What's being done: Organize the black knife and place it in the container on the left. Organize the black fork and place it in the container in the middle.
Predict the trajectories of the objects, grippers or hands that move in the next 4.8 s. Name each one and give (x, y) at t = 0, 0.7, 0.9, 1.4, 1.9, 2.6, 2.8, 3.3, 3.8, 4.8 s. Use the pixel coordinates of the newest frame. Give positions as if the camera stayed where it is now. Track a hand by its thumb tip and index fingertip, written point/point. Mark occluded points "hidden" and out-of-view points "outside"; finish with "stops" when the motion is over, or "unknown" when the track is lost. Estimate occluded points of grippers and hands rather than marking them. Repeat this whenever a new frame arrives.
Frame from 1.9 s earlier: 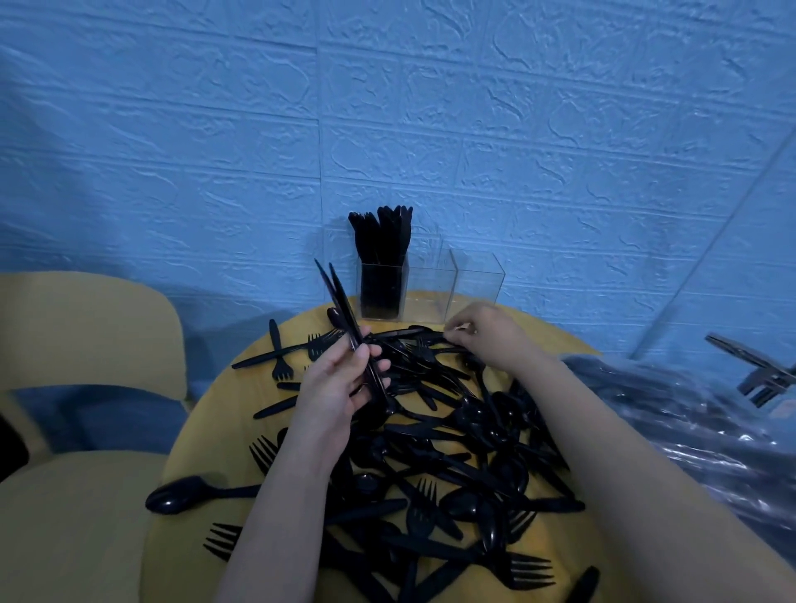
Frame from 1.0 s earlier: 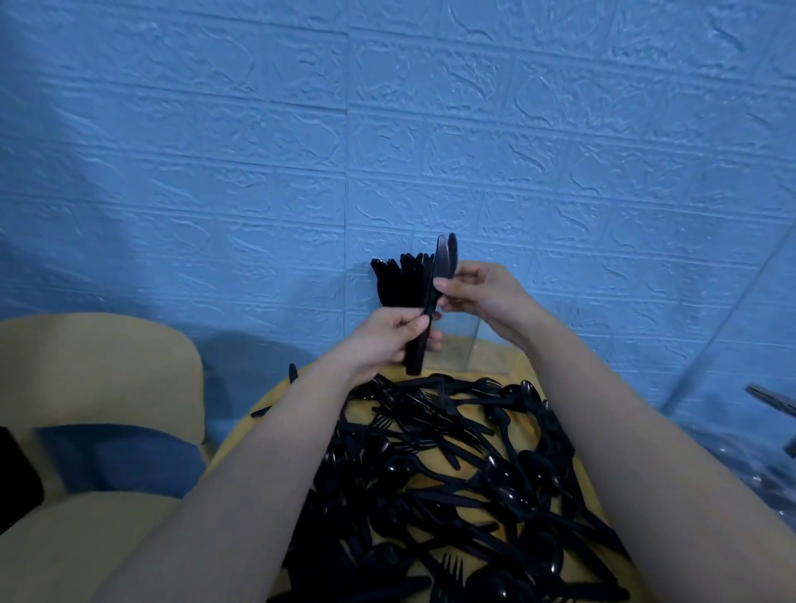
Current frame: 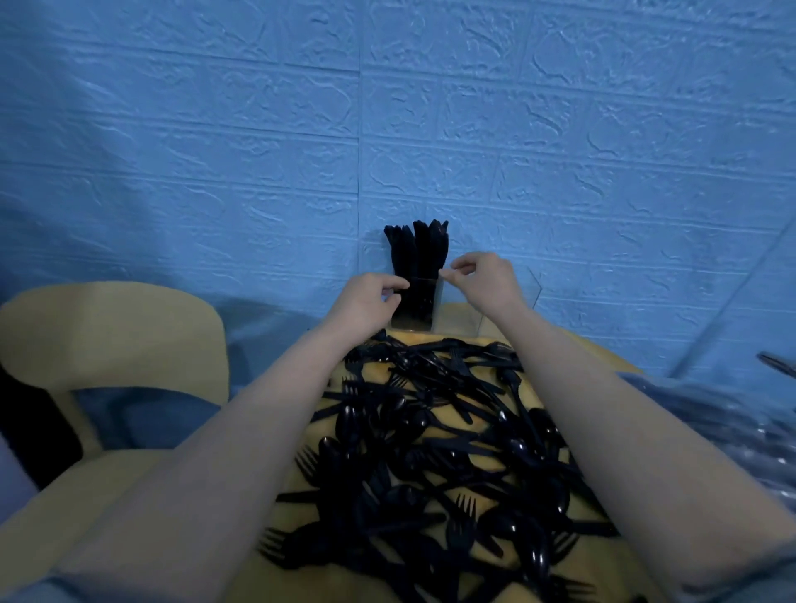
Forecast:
bunch of black plastic forks: hidden hidden hidden hidden (377, 542) (467, 560) (464, 580) (439, 528) (427, 503) (458, 575)
left hand: (394, 293)/(407, 283) outside/(442, 601) outside/(439, 601) outside/(421, 592) (335, 563)/(367, 539) (447, 577)/(470, 554) (460, 599)/(473, 544) (419, 568)/(427, 514) (404, 554)/(407, 499) outside/(476, 569)
right hand: (442, 265)/(452, 264) (541, 598)/(531, 582) outside outside/(528, 574) (555, 565)/(544, 533) (518, 492)/(521, 464) (504, 504)/(504, 467) (559, 548)/(562, 538) (660, 481)/(670, 470) (490, 476)/(490, 433)

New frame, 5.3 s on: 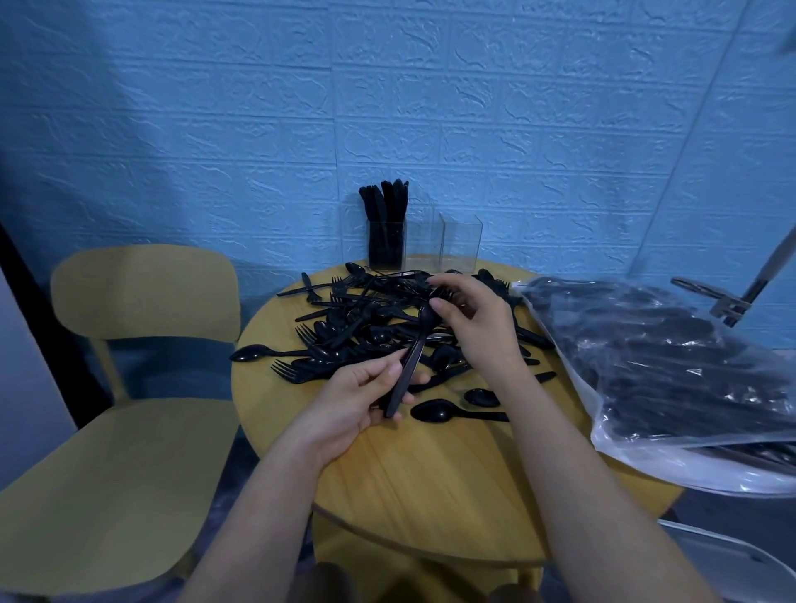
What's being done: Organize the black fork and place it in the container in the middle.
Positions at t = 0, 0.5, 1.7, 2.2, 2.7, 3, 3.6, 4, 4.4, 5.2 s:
bunch of black plastic forks: (412, 357) (407, 348) (387, 341) (345, 330) (259, 332) (238, 326) (238, 323) (287, 310) (256, 324) (252, 329)
black plastic fork: hidden hidden hidden hidden hidden hidden (327, 325) (299, 329) (267, 335) hidden
left hand: (404, 365)/(421, 347) (393, 366)/(405, 343) (377, 343)/(384, 322) (344, 341)/(369, 335) (267, 344)/(284, 340) (248, 335)/(269, 327) (252, 334)/(266, 326) (293, 318)/(311, 313) (268, 326)/(288, 320) (259, 328)/(282, 323)
right hand: (432, 298)/(425, 279) (485, 290)/(484, 291) (409, 277)/(411, 278) (338, 265)/(340, 255) (294, 302)/(290, 297) (267, 366)/(284, 357) (303, 281)/(297, 277) (298, 275)/(298, 268) (287, 278)/(287, 279) (350, 231)/(351, 225)

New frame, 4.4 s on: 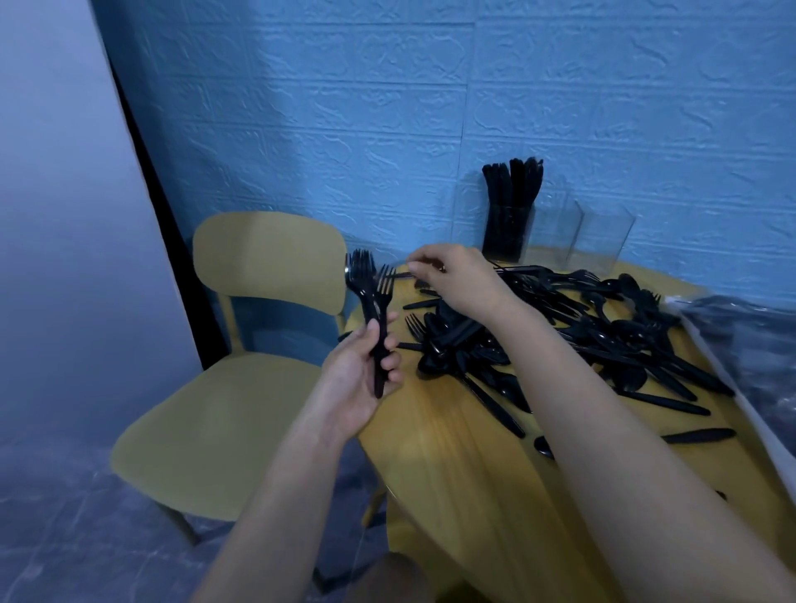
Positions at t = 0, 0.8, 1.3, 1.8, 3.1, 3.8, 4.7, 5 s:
bunch of black plastic forks: (372, 313) (368, 318) (437, 272) (396, 238) (399, 238) (383, 247) (391, 247) (393, 248)
black plastic fork: hidden (478, 267) (458, 272) hidden hidden hidden hidden hidden
black plastic fork: hidden hidden hidden hidden (466, 222) (391, 249) hidden hidden
black plastic fork: hidden hidden hidden hidden hidden (435, 255) (420, 267) (420, 268)
left hand: (384, 316)/(405, 313) (375, 318)/(397, 315) (444, 278)/(465, 284) (402, 237)/(419, 246) (412, 245)/(423, 246) (389, 248)/(400, 253) (397, 249)/(406, 255) (398, 251)/(408, 256)
right hand: (407, 266)/(404, 265) (483, 219)/(489, 213) (461, 221)/(468, 210) (500, 225)/(498, 226) (469, 174)/(468, 163) (426, 227)/(430, 233) (438, 266)/(435, 263) (434, 281)/(439, 269)

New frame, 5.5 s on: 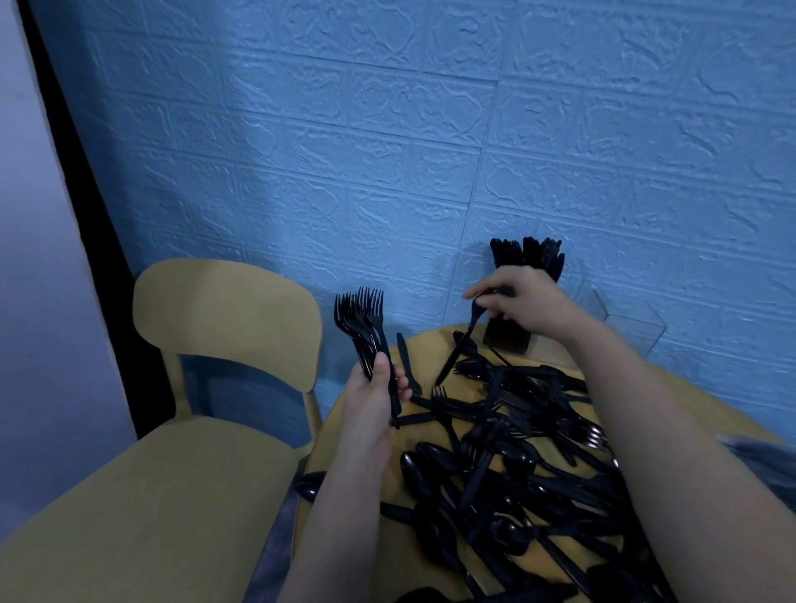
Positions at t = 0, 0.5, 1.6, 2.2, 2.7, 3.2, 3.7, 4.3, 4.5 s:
bunch of black plastic forks: (372, 346) (412, 351) (424, 343) (570, 343) (649, 322) (629, 236) (562, 301) (578, 304) (578, 304)
black plastic fork: (463, 341) (428, 345) hidden hidden hidden hidden hidden hidden hidden
black plastic fork: (446, 419) (446, 419) (489, 342) (600, 344) hidden hidden hidden hidden hidden
left hand: (381, 350)/(395, 357) (420, 355)/(436, 361) (436, 356)/(448, 365) (579, 348)/(588, 362) (666, 346)/(667, 360) (545, 308)/(565, 290) (546, 289)/(558, 281) (397, 360)/(421, 360) (402, 370)/(410, 369)
right hand: (478, 301)/(467, 299) (417, 307)/(419, 300) (523, 297)/(524, 299) (608, 280)/(617, 285) (623, 304)/(661, 317) (626, 221)/(637, 224) (549, 272)/(564, 254) (514, 322)/(510, 320) (479, 347)/(473, 334)

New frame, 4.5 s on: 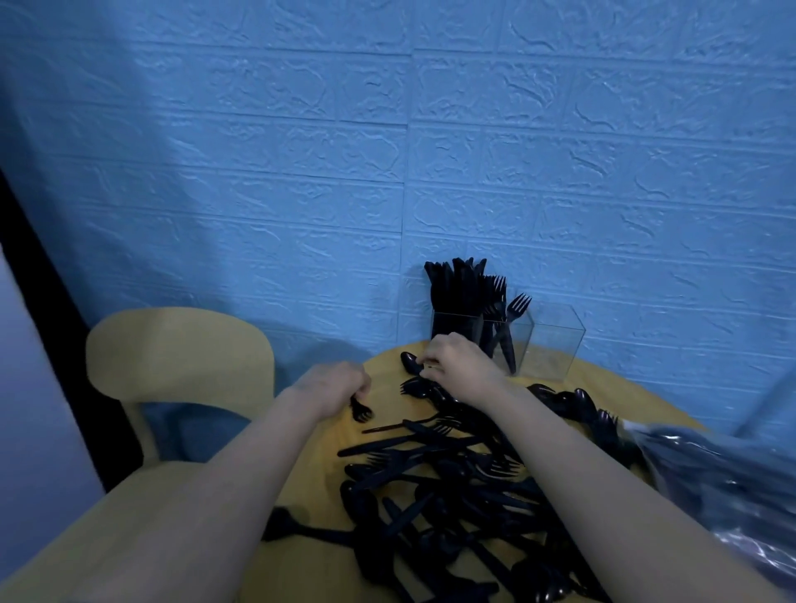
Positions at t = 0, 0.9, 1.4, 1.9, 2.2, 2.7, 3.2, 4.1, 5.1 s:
bunch of black plastic forks: hidden hidden (381, 413) (333, 413) (349, 397) (438, 399) (358, 372) (371, 411) (422, 416)
black plastic fork: (356, 402) (374, 381) hidden hidden hidden hidden hidden hidden hidden
black plastic fork: hidden (439, 357) (382, 413) hidden hidden hidden hidden hidden hidden
black plastic fork: hidden hidden hidden (415, 444) (445, 384) (449, 405) hidden hidden hidden
left hand: (350, 397)/(359, 395) (381, 373)/(391, 362) (387, 420)/(405, 397) (335, 410)/(346, 384) (352, 394)/(362, 368) (444, 389)/(456, 371) (363, 383)/(364, 379) (371, 429)/(370, 432) (435, 385)/(453, 410)
right hand: (419, 367)/(414, 355) (436, 317)/(431, 307) (392, 371)/(391, 366) (413, 446)/(412, 448) (439, 372)/(439, 369) (442, 374)/(441, 379) (439, 376)/(443, 384) (457, 394)/(455, 400) (433, 372)/(446, 370)

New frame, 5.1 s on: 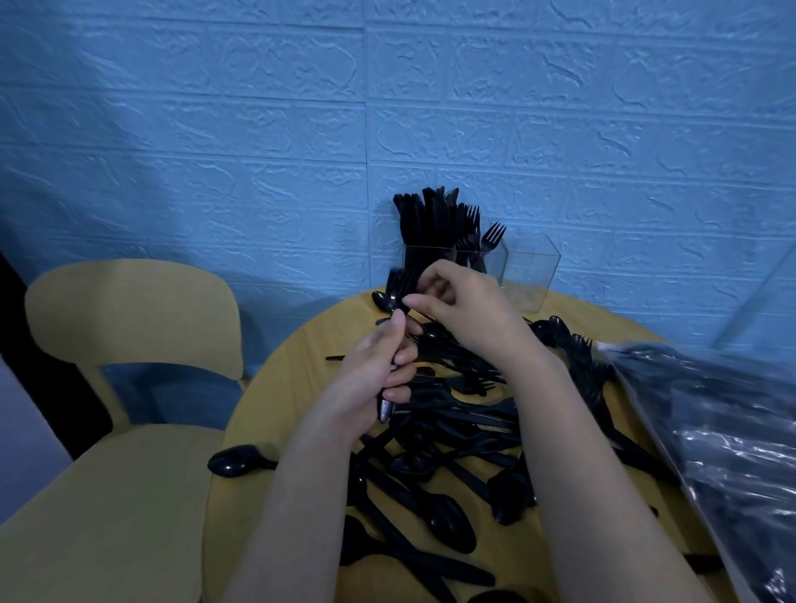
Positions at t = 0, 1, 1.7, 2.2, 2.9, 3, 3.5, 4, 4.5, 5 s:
bunch of black plastic forks: (392, 342) (371, 343) (399, 347) (358, 339) (379, 347) (386, 347) (424, 356) (511, 224) (488, 228) (487, 251)
black plastic fork: hidden (483, 301) (401, 341) hidden hidden hidden hidden hidden hidden hidden
black plastic fork: hidden hidden hidden hidden (428, 321) (405, 338) hidden hidden hidden hidden
left hand: (403, 308)/(424, 333) (380, 314)/(401, 330) (411, 315)/(431, 345) (362, 306)/(384, 329) (385, 315)/(407, 336) (393, 315)/(418, 334) (438, 309)/(450, 343) (504, 224)/(509, 234) (454, 259)/(474, 238) (436, 273)/(454, 261)
right hand: (402, 297)/(416, 295) (494, 285)/(487, 272) (403, 315)/(401, 276) (402, 338)/(413, 322) (412, 256)/(416, 251) (395, 280)/(401, 276) (411, 306)/(421, 313) (522, 181)/(528, 190) (486, 188)/(493, 188) (483, 279)/(493, 281)

